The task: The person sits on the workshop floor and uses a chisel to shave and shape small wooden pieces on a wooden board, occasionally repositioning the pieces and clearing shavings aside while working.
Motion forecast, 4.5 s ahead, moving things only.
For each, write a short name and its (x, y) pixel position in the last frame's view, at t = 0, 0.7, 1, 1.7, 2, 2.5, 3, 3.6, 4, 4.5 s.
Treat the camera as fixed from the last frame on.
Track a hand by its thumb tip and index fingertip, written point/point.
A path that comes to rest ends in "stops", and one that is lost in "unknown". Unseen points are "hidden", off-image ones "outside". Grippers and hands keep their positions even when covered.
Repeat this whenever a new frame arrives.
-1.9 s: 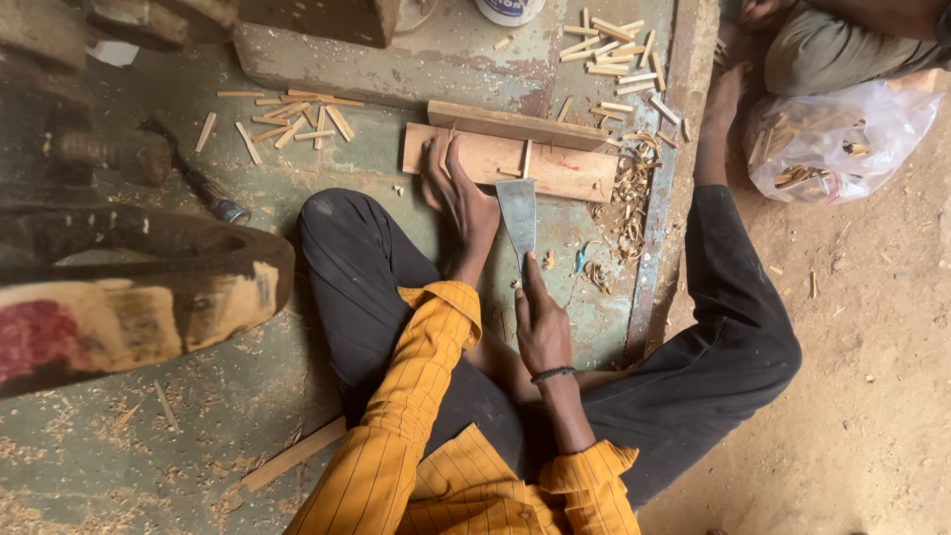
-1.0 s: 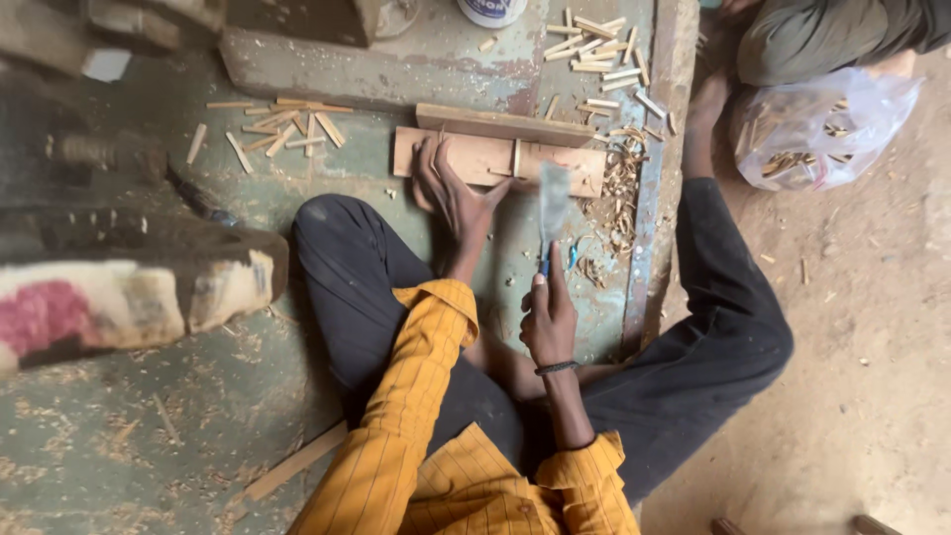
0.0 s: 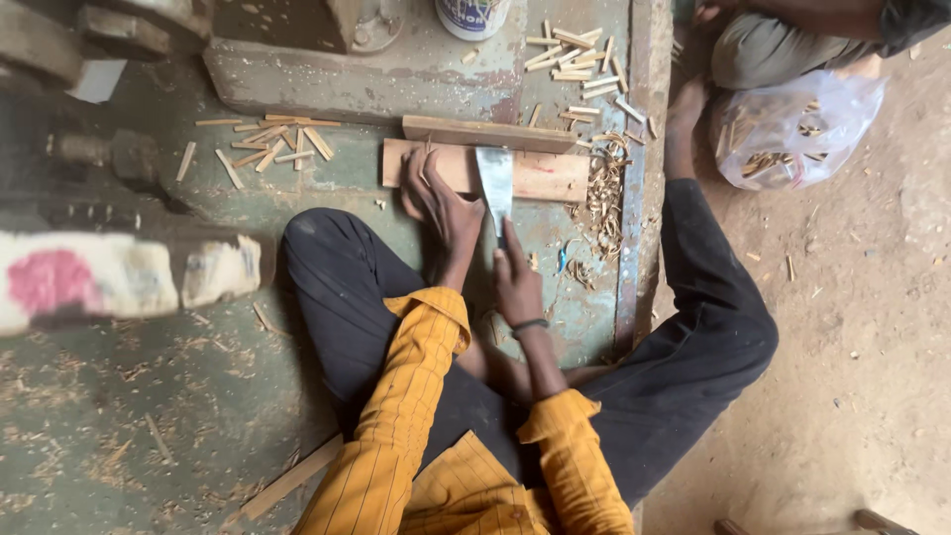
wide-blade chisel with blue collar and wooden handle: (499, 217) (577, 284) (564, 283) (515, 249) (512, 221) (507, 240) (500, 215) (548, 275) (511, 245) (502, 237)
left hand: (489, 191)/(433, 150) (492, 186)/(494, 174) (494, 191)/(499, 181) (493, 183)/(447, 149) (493, 197)/(449, 153) (486, 174)/(445, 151) (476, 189)/(446, 153) (502, 185)/(492, 184) (472, 195)/(479, 190) (483, 183)/(466, 193)
right hand: (496, 252)/(508, 214) (571, 326)/(587, 295) (558, 326)/(574, 290) (514, 287)/(523, 249) (512, 259)/(523, 222) (504, 277)/(516, 236) (496, 253)/(511, 215) (540, 317)/(558, 280) (509, 281)/(524, 244) (498, 275)/(512, 237)

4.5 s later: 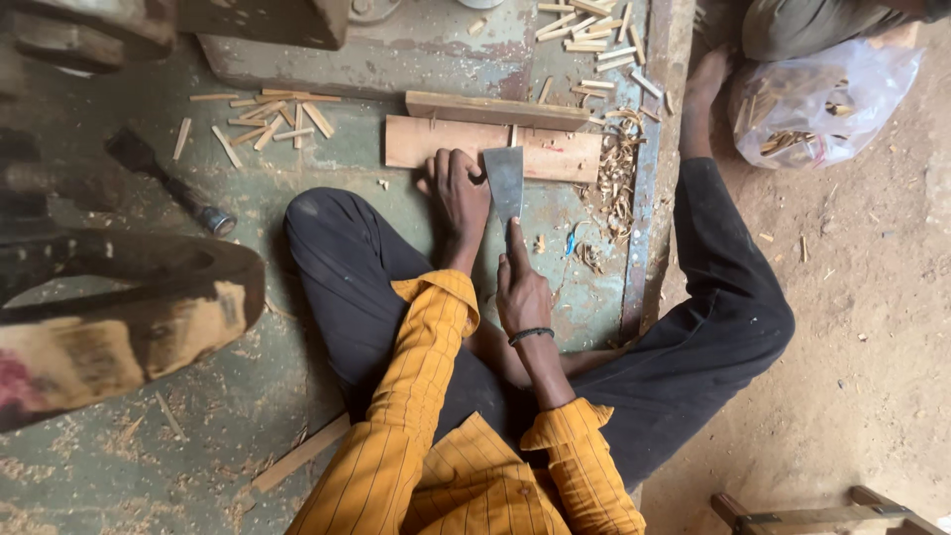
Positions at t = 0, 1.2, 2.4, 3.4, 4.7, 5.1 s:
wide-blade chisel with blue collar and wooden handle: (508, 220) (504, 221) (677, 231) (667, 252) (623, 252) (618, 251)
small wooden stick: (514, 140) (514, 140) (579, 264) hidden hidden hidden
left hand: (489, 162)/(472, 173) (486, 162)/(469, 174) (555, 270)/(554, 259) (618, 93)/(627, 84) (497, 139)/(492, 136) (494, 163)/(477, 124)
right hand: (504, 259)/(519, 219) (499, 255)/(517, 215) (625, 274)/(627, 262) (623, 284)/(613, 284) (591, 285)/(586, 284) (587, 286)/(583, 282)

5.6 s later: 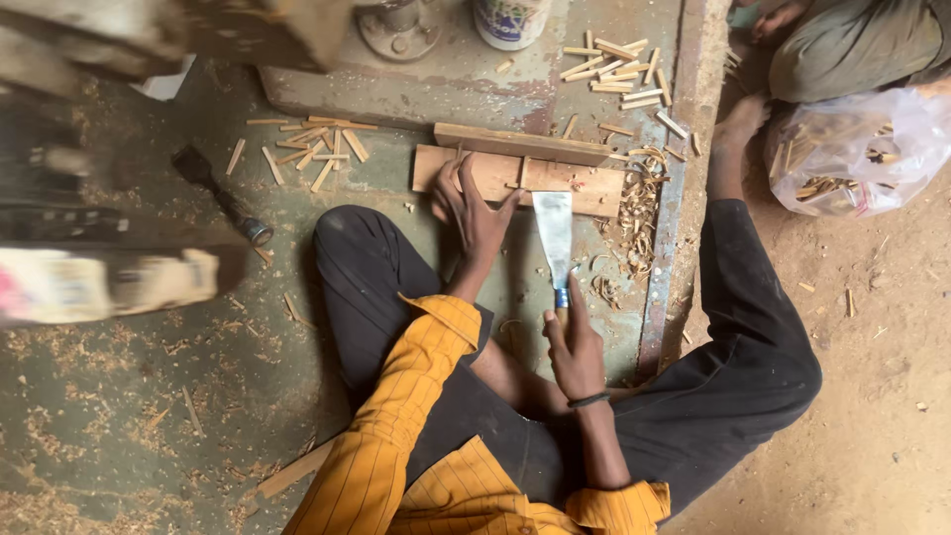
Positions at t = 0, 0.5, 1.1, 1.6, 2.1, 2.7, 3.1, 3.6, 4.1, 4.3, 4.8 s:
wide-blade chisel with blue collar and wooden handle: (559, 267) (519, 259) (517, 247) (540, 226) (609, 300) (596, 294) stops
left hand: (523, 194)/(469, 155) (492, 190)/(447, 158) (499, 183)/(446, 158) (517, 187)/(447, 156) (510, 186)/(504, 172) (514, 188)/(513, 178) (516, 182)/(513, 173) (513, 182)/(510, 176) (518, 179)/(514, 179) (509, 178)/(507, 175) (524, 190)/(511, 170)
right hand: (548, 316)/(574, 278) (516, 299)/(531, 258) (513, 288)/(528, 247) (534, 274)/(550, 237) (590, 337)/(590, 316) (578, 331)/(578, 313) stops

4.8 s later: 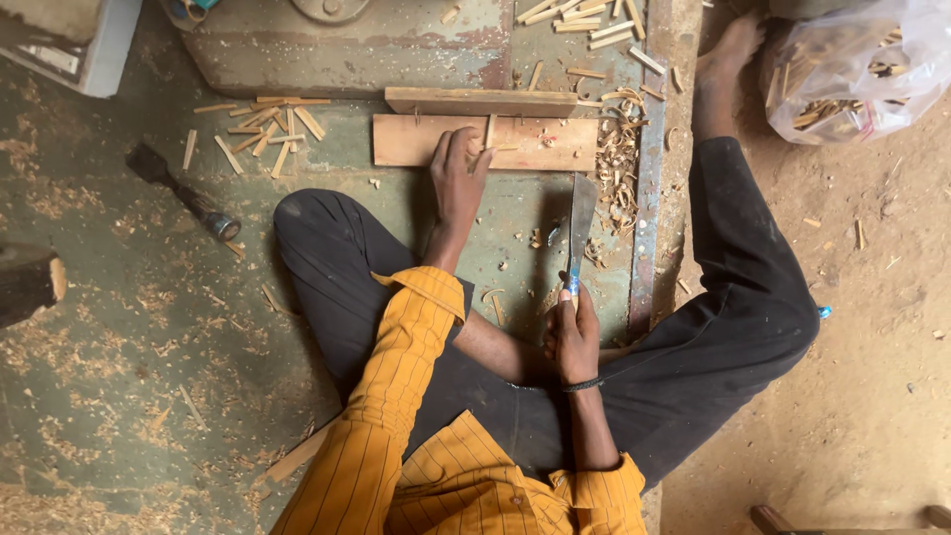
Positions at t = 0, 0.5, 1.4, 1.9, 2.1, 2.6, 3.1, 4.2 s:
wide-blade chisel with blue collar and wooden handle: (575, 254) (573, 255) (512, 225) (500, 220) (496, 213) (491, 190) (521, 206) (597, 271)
left hand: (493, 152)/(475, 132) (500, 151)/(478, 135) (478, 152)/(423, 123) (471, 150)/(416, 126) (474, 146)/(416, 125) (477, 147)/(417, 126) (481, 147)/(434, 127) (490, 150)/(492, 139)
right hand: (565, 294)/(561, 277) (564, 292)/(556, 281) (514, 270)/(526, 226) (504, 264)/(511, 221) (497, 253)/(506, 210) (488, 231)/(500, 187) (510, 255)/(507, 243) (583, 315)/(582, 293)

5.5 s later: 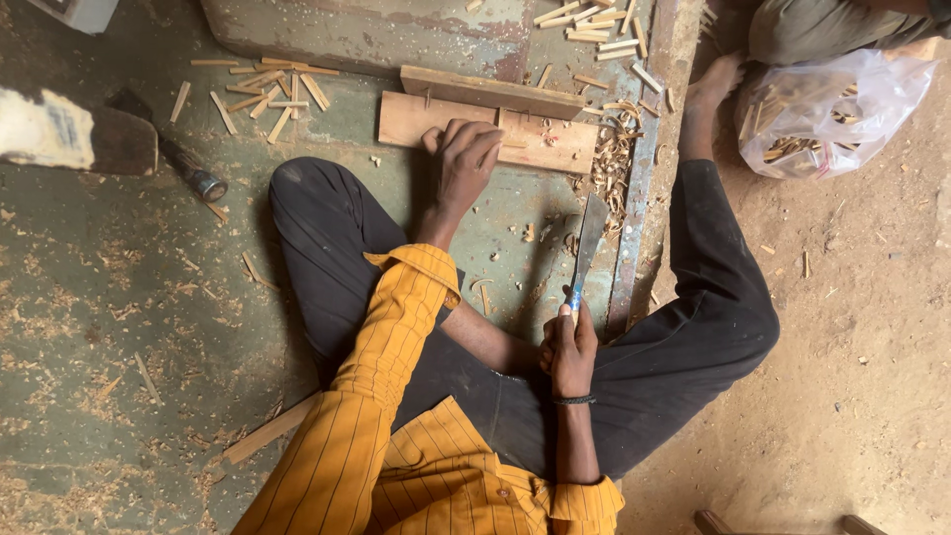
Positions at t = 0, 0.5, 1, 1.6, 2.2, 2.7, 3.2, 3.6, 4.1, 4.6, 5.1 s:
wide-blade chisel with blue collar and wooden handle: (582, 267) (583, 267) (534, 234) (494, 214) (491, 212) (492, 193) (548, 211) (622, 264) (651, 231) (655, 248) (625, 247)
small wooden stick: (498, 122) (498, 125) (497, 123) (497, 123) (497, 123) (497, 123) (497, 123) (493, 117) (561, 255) (562, 272) (267, 89)
left hand: (501, 145)/(501, 135) (499, 145)/(490, 114) (495, 149)/(460, 107) (464, 137)/(428, 105) (466, 134)/(429, 109) (478, 135)/(429, 110) (494, 147)/(438, 111) (488, 129)/(486, 111) (544, 247)/(553, 237) (559, 274)/(558, 252) (261, 80)/(263, 77)
right hand: (566, 308)/(564, 290) (567, 308)/(565, 289) (523, 282)/(547, 240) (493, 254)/(507, 213) (489, 255)/(503, 214) (486, 234)/(505, 193) (531, 263)/(524, 247) (585, 299)/(581, 289) (593, 277)/(599, 266) (578, 289)/(596, 275) (577, 283)/(584, 268)

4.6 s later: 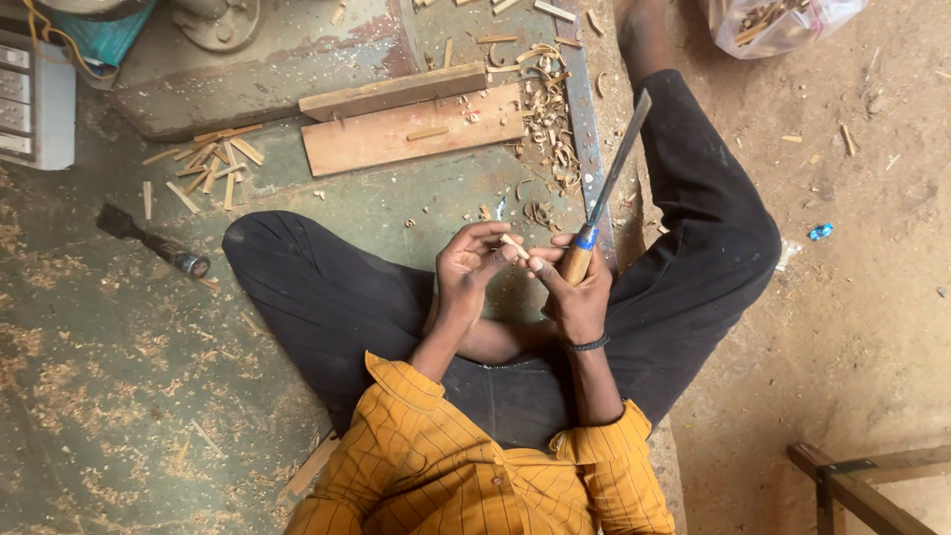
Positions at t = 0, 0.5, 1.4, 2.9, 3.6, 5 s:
wide-blade chisel with blue collar and wooden handle: (606, 193) (580, 201) (584, 201) (565, 202) (565, 204) (473, 221)
small wooden stick: (516, 248) (189, 169) hidden hidden hidden hidden
left hand: (511, 252)/(506, 229) (178, 164)/(183, 159) outside (420, 116)/(412, 111) (400, 151)/(393, 133) (428, 158)/(382, 128)
right hand: (538, 261)/(555, 241) (540, 254)/(547, 236) (549, 256)/(559, 231) (535, 249)/(543, 231) (539, 252)/(545, 230) (477, 271)/(493, 223)

